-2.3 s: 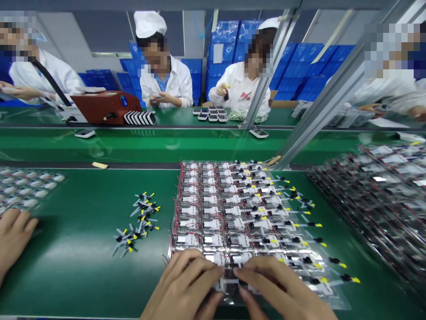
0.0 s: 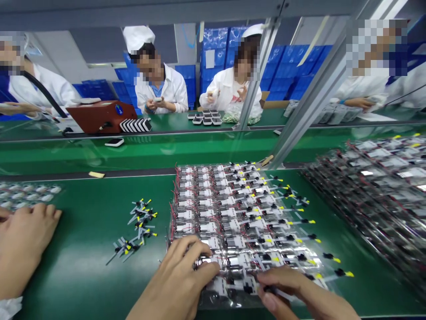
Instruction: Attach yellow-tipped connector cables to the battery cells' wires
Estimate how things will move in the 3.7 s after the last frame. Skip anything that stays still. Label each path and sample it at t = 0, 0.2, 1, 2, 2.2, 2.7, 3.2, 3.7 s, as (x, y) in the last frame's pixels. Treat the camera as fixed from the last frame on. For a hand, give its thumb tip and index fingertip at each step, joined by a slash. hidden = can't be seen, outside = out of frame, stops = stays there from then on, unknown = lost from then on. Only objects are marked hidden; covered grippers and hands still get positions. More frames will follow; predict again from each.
left hand: (189, 272)/(217, 271) (188, 275)/(221, 271) (207, 270)/(211, 276) (213, 270)/(214, 258) (214, 270)/(215, 260) (216, 272)/(215, 262) (217, 273)/(217, 266) (216, 275)/(217, 274)

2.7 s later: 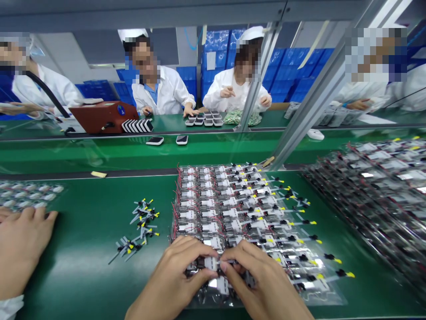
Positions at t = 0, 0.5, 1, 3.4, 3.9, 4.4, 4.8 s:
yellow-tipped connector cable: hidden hidden hidden hidden hidden (245, 262) (253, 248)
left hand: (218, 271)/(218, 262) (220, 272)/(219, 265) (219, 274)/(219, 273) unknown

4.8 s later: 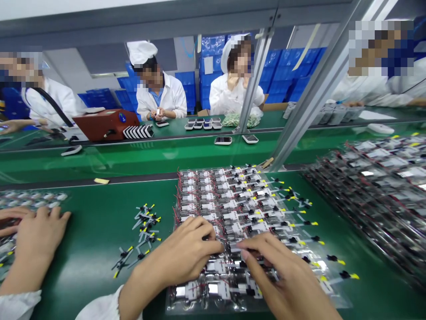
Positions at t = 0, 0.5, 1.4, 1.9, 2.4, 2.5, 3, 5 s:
yellow-tipped connector cable: (253, 252) (246, 246) (234, 248) (232, 248) (231, 248) (231, 248) (231, 247) hidden
left hand: (208, 248)/(217, 255) (209, 248)/(214, 253) (215, 254)/(217, 240) (215, 252)/(216, 239) (216, 251)/(219, 246) (217, 252)/(220, 248) (219, 251)/(221, 248) (148, 225)/(152, 229)
right hand: (248, 252)/(238, 252) (241, 243)/(234, 248) (227, 245)/(220, 251) stops

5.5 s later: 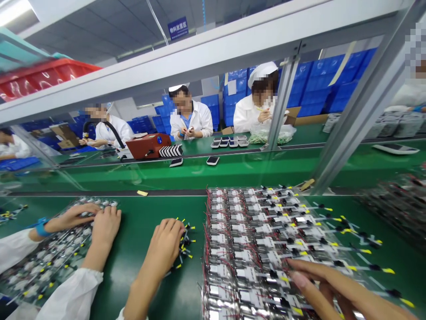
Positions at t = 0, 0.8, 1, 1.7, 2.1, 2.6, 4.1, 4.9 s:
yellow-tipped connector cable: (182, 231) (259, 253) (276, 245) (276, 243) (274, 241) (263, 245) (261, 252) (261, 249)
left hand: (182, 228)/(184, 232) (255, 252)/(258, 249) (233, 243)/(250, 253) (237, 247)/(249, 253) (237, 250)/(245, 248) (252, 263)/(250, 249) (252, 260)/(250, 253) (253, 261)/(250, 253)

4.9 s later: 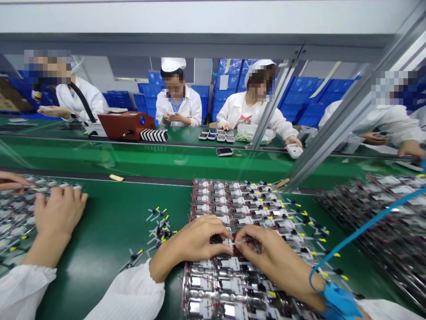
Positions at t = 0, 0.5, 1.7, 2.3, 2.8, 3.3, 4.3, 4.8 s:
yellow-tipped connector cable: hidden hidden hidden hidden (159, 214) (249, 212) (244, 222) (242, 222)
left hand: (239, 253)/(234, 245) (237, 258)/(232, 244) (237, 259)/(235, 242) (155, 234)/(159, 232) (161, 217)/(162, 214) (244, 215)/(236, 213) (225, 238)/(228, 234) (225, 234)/(232, 227)
right hand: (240, 242)/(238, 250) (241, 244)/(238, 252) (250, 245)/(240, 239) unknown

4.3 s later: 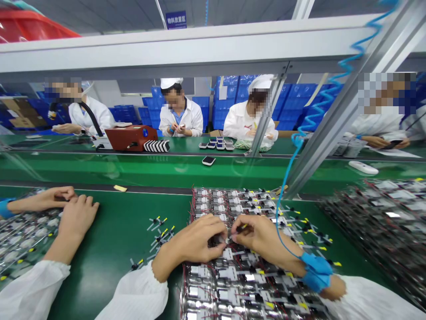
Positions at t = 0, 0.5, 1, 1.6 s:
left hand: (223, 246)/(225, 243) (222, 243)/(229, 235) (222, 242)/(226, 236) (223, 244)/(225, 237)

